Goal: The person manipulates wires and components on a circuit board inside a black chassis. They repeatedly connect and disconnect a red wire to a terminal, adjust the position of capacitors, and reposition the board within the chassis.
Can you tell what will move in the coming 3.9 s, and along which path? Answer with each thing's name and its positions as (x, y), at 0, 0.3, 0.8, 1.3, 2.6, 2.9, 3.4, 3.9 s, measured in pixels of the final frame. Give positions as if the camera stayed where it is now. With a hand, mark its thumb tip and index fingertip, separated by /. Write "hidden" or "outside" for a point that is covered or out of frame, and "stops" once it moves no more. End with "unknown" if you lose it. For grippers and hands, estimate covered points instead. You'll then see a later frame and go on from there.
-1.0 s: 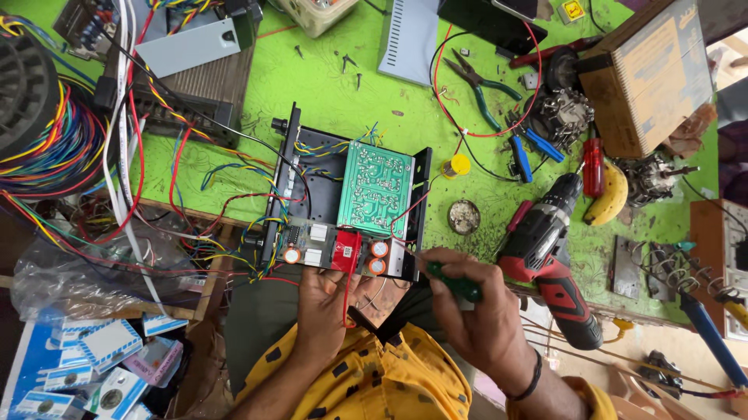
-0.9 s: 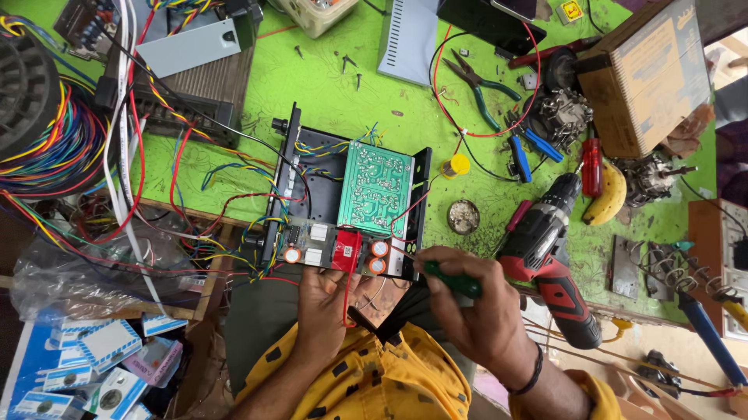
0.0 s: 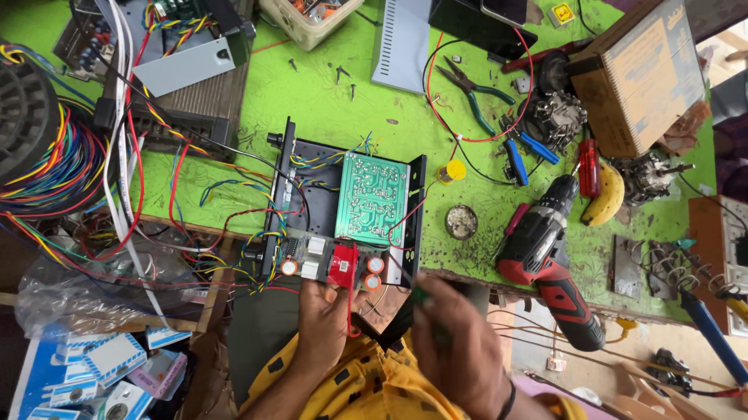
green-handled screwdriver: (423, 306) (404, 297) (403, 288) (394, 277) (476, 194) stops
short red wire: (349, 303) (349, 303) (349, 303) (349, 303) (357, 295) (355, 295) (332, 301) (362, 294)
right hand: (416, 309)/(433, 299) (402, 314)/(410, 306) (400, 307)/(402, 297) (396, 301)/(402, 291) (388, 250)/(380, 246) (385, 255)/(375, 249) (370, 252)/(362, 225) (375, 294)/(375, 255)

